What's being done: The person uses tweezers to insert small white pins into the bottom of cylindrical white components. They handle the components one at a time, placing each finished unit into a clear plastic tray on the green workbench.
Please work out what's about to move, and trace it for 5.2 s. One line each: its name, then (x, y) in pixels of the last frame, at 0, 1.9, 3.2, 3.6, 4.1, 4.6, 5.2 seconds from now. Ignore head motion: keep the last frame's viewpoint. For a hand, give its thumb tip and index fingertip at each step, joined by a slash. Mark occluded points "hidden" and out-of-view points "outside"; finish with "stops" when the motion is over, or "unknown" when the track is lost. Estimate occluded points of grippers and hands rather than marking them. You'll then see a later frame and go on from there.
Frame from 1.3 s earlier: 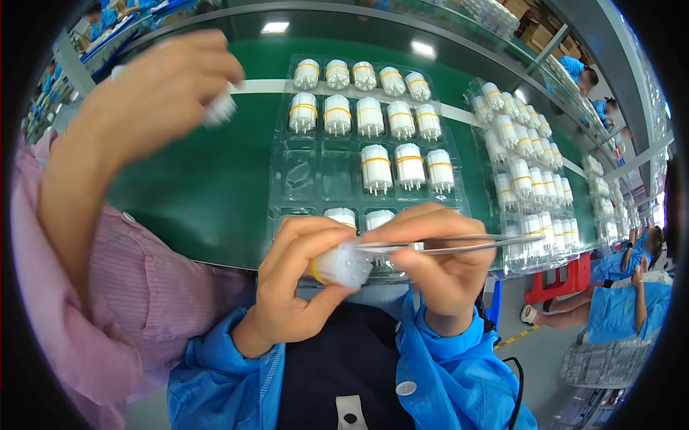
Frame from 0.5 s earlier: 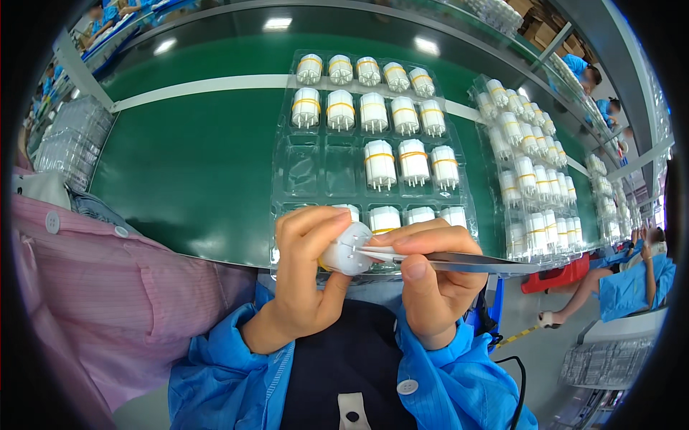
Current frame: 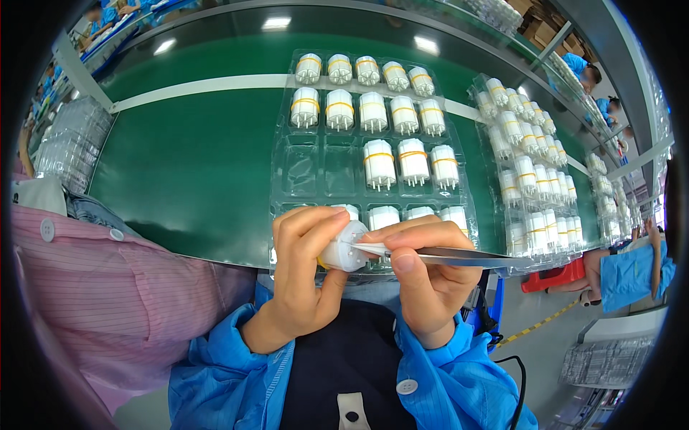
left hand: (344, 260)/(344, 218) (349, 279)/(348, 224) (340, 249)/(341, 203) (337, 259)/(348, 204) (336, 266)/(351, 207) (351, 280)/(358, 216) (344, 282)/(364, 219)
right hand: (389, 255)/(389, 239) (385, 250)/(387, 234) (377, 256)/(376, 238) (372, 262)/(374, 246) (378, 268)/(380, 241) (375, 268)/(376, 246) (385, 257)/(387, 244)

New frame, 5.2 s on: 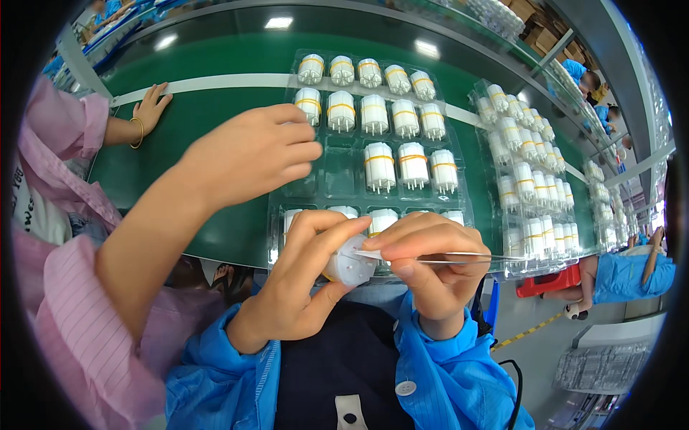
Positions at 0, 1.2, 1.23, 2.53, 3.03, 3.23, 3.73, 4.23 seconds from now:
metal tweezers with white tips: (439, 258) (443, 266) (445, 269) (463, 339) (457, 336) (449, 344) (460, 339) (492, 333)
white cylindrical component with yellow band: (349, 260) (345, 254) (347, 254) (351, 308) (345, 308) (345, 304) (347, 301) (335, 297)
left hand: (341, 284)/(363, 222) (343, 257)/(341, 231) (344, 256)/(341, 231) (344, 306)/(366, 297) (344, 304)/(354, 293) (338, 304)/(356, 294) (360, 313)/(354, 285) (361, 328)/(343, 275)
right hand: (384, 261)/(386, 248) (388, 261)/(387, 246) (389, 264)/(388, 248) (397, 338)/(399, 326) (388, 332)/(389, 322) (381, 330)/(382, 325) (394, 334)/(397, 321) (468, 337)/(466, 298)

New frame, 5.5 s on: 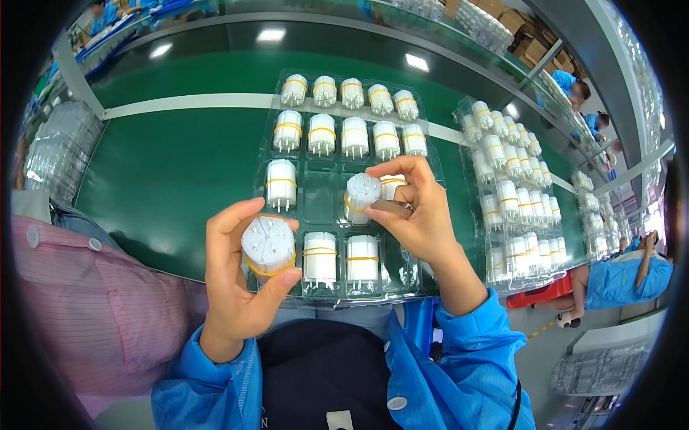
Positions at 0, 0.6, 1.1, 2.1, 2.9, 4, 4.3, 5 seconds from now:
metal tweezers with white tips: (392, 207) (371, 200) (373, 193) (423, 268) (435, 297) (424, 296) (424, 308) (428, 312)
white cylindrical component with yellow band: (268, 245) (317, 170) (317, 188) stops
white cylindrical component with yellow band: (362, 196) (358, 193) (357, 194) (348, 271) (311, 305) (303, 303) (301, 309) (310, 322)
left hand: (301, 272)/(256, 198) (329, 178)/(316, 146) (289, 197)/(282, 171) (348, 295)/(348, 218) (337, 316)/(332, 251) (329, 315)/(331, 253) (328, 319)/(330, 257) (328, 334)/(347, 271)
right hand: (371, 213)/(380, 173) (374, 209)/(371, 171) (369, 205)/(369, 170) (352, 289)/(360, 223) (388, 307)/(391, 274) (365, 302)/(370, 287) (362, 309)/(364, 299) (373, 323)/(374, 302)

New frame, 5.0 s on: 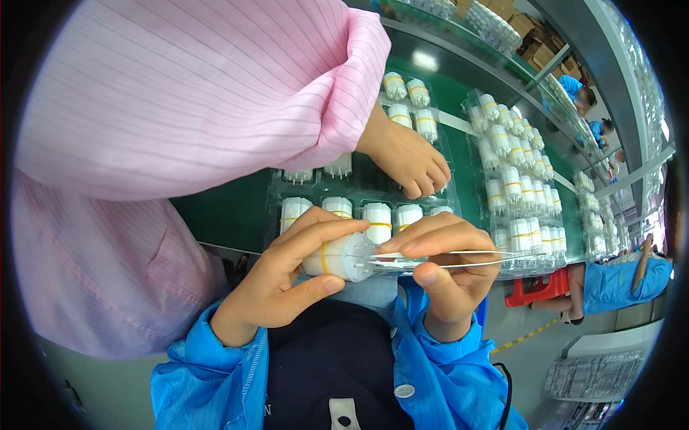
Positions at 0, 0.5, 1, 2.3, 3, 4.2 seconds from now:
metal tweezers with white tips: (447, 259) (444, 259) (442, 270) (437, 260) (431, 255) (432, 260)
white cylindrical component with yellow band: (341, 257) (339, 267) (340, 268) (330, 249) (328, 246) (332, 257)
left hand: (347, 292)/(366, 229) (346, 298)/(368, 238) (347, 299)/(364, 242) (340, 262)/(333, 223) (337, 262)/(331, 222) (343, 279)/(344, 232)
right hand: (394, 272)/(397, 249) (386, 272)/(388, 252) (382, 274)/(385, 261) (385, 261)/(384, 243) (383, 258)/(383, 242) (376, 265)/(378, 246)

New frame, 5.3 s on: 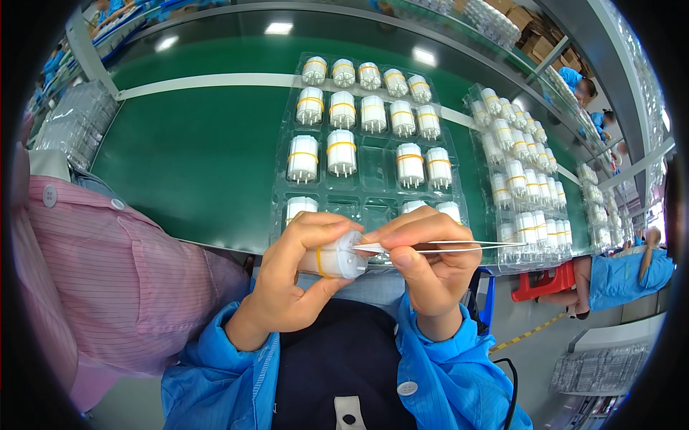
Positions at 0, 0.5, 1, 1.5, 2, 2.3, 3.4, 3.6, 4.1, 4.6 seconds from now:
white cylindrical component with yellow band: (335, 255) (333, 252) (340, 245) (339, 243) (342, 242) (334, 245) (340, 262) (335, 259) (339, 256) (331, 235)
left hand: (350, 278)/(347, 230) (348, 273)/(346, 221) (345, 264)/(346, 218) (340, 260)/(347, 218) (342, 256)/(349, 215) (339, 260)/(343, 218) (353, 290)/(350, 228) (355, 290)/(351, 224) (350, 278)/(347, 223) (348, 260)/(323, 202)
right hand: (384, 251)/(388, 241) (385, 256)/(385, 238) (393, 249)/(391, 230) (400, 240)/(392, 227) (396, 241)/(391, 225) (394, 244)/(389, 228) (400, 262)/(399, 242) (393, 256)/(392, 241) (381, 247)/(383, 233) (386, 261)/(389, 234)

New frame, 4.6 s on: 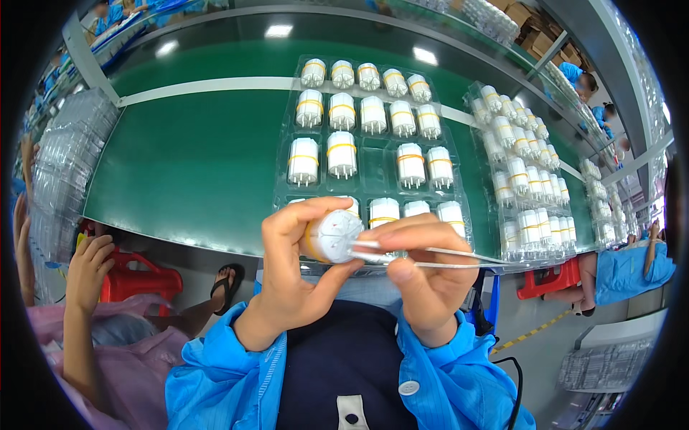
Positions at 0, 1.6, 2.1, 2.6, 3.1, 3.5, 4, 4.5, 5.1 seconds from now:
metal tweezers with white tips: (437, 257) (434, 253) (434, 250) (431, 254) (434, 244) (432, 236) (429, 233) (428, 236) (420, 251)
white cylindrical component with yellow band: (333, 236) (343, 249) (341, 247) (338, 246) (338, 240) stops
left hand: (350, 261)/(324, 205) (339, 269)/(347, 215) unknown
right hand: (387, 262)/(389, 235) (384, 254)/(384, 235) (381, 253)/(382, 234) (370, 248)/(370, 229) (384, 248)/(384, 226) (382, 241)/(380, 225) (379, 237)/(377, 222) (376, 240)/(376, 228) (359, 244)/(361, 230)

